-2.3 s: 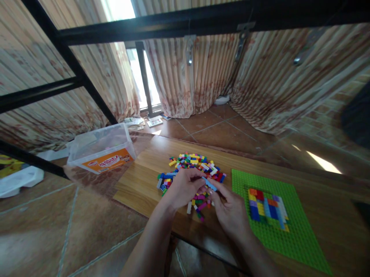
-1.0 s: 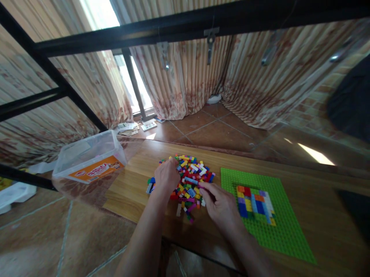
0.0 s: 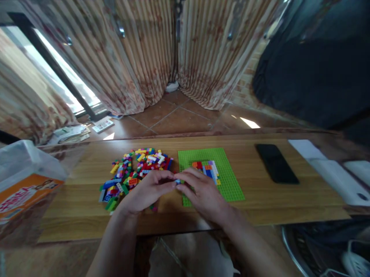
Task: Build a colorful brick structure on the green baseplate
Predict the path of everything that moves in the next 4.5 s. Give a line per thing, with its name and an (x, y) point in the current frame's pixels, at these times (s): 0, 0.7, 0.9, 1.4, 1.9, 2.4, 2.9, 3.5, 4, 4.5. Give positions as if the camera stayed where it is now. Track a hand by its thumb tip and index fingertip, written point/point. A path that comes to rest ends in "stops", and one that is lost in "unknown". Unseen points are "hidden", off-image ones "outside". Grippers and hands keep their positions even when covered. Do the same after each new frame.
light blue brick: (178, 182) (222, 184) (220, 182) (218, 182) (217, 182) (216, 182) (218, 182) (218, 182) (223, 176) (222, 177)
left hand: (178, 185)/(179, 188) (202, 178)/(204, 180) (202, 177)/(204, 180) (201, 177)/(204, 182) (201, 177)/(203, 183) (200, 177)/(204, 182) (198, 173)/(202, 177) (191, 174)/(194, 158) (198, 174)/(199, 162) (198, 174)/(201, 170)
right hand: (178, 185)/(170, 180) (224, 186)/(219, 184) (222, 185)/(218, 182) (222, 183)/(221, 177) (220, 180)/(224, 183) (217, 180)/(224, 184) (224, 174)/(227, 182) (212, 195)/(218, 205) (221, 180)/(221, 187) (224, 173)/(224, 175)

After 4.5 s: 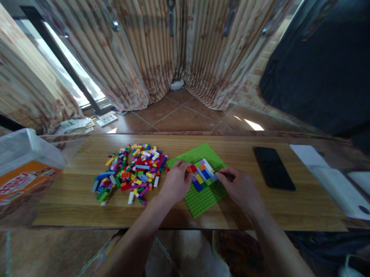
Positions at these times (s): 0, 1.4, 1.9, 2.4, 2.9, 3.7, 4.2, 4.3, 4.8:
right hand: (216, 174)/(216, 176) (211, 172)/(211, 171) stops

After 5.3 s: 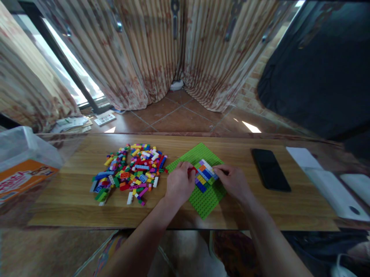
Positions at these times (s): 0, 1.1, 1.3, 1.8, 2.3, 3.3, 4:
green baseplate with brick structure: (202, 175) (198, 177) (196, 177) (207, 180) (189, 181) (192, 179) (192, 179)
dark blue brick: (163, 162) (163, 162) (163, 162) (163, 162) (163, 162) hidden (195, 174)
left hand: (192, 171)/(193, 171) (186, 175)/(187, 176) (185, 175)/(185, 175) (199, 182)/(198, 182) (180, 178)/(178, 183) (157, 165)/(158, 165) (190, 173)/(194, 174)
right hand: (215, 169)/(210, 171) (202, 167)/(204, 169) (199, 167)/(201, 168) (211, 167)/(212, 169) (192, 167)/(192, 169) (201, 164)/(198, 168) (195, 175)/(191, 171)

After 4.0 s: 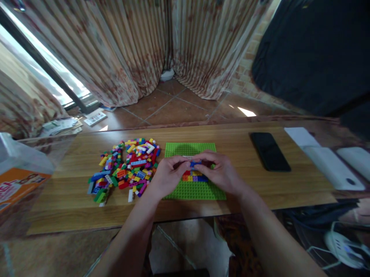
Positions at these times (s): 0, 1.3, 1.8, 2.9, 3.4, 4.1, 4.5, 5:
dark blue brick: (195, 164) (200, 171) (200, 172) (199, 169) (199, 169) hidden hidden hidden
left hand: (190, 163)/(195, 164) (186, 166)/(187, 161) (187, 165)/(186, 158) (185, 161)/(186, 153) (177, 159)/(181, 153) (134, 148)/(139, 144) (148, 178)/(154, 176) (151, 183)/(155, 181)
right hand: (195, 165)/(190, 162) (205, 171)/(205, 174) (205, 171)/(205, 173) (207, 165)/(209, 171) (211, 155)/(211, 162) (200, 167)/(203, 154) (200, 163)/(203, 152) (200, 159)/(202, 149)

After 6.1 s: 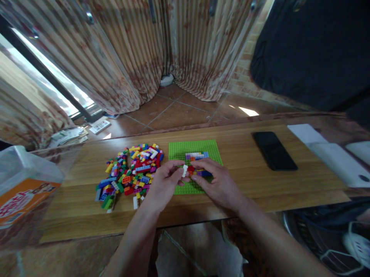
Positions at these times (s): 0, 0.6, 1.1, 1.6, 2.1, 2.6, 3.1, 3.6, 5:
white brick: (185, 171) (199, 169) (195, 171) (196, 171) (195, 171) (196, 171) (188, 175) stops
left hand: (186, 169)/(186, 165) (179, 167)/(181, 163) (182, 170)/(184, 169) (182, 170)/(184, 168) (193, 169)/(185, 165) (193, 169)/(184, 165) (196, 171)/(184, 166) (197, 172)/(183, 165) (191, 173)/(184, 170)
right hand: (193, 175)/(189, 166) (199, 175)/(197, 167) (197, 176)/(192, 166) (199, 175)/(197, 170) (199, 175)/(197, 172) (199, 175)/(196, 172) (217, 159)/(212, 158) (214, 160)/(210, 160) (199, 161)/(196, 161)

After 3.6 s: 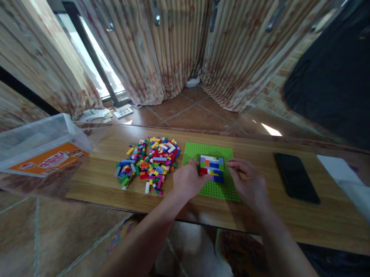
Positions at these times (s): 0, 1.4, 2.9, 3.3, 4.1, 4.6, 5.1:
purple brick: hidden hidden (208, 170) (211, 169) (215, 175) (212, 176) (212, 178)
pink brick: hidden hidden (206, 169) (207, 173) (198, 166) stops
left hand: (210, 176)/(197, 166) (205, 175)/(198, 170) (211, 170)/(212, 168) (212, 170)/(212, 169) (200, 162)/(201, 161) (200, 163)/(202, 163) (200, 165)/(202, 165)
right hand: (231, 168)/(226, 167) (216, 165)/(213, 164) (213, 173)/(208, 163) (214, 171)/(209, 171) (218, 173)/(214, 173) (214, 174)/(210, 177) (214, 175)/(212, 179)

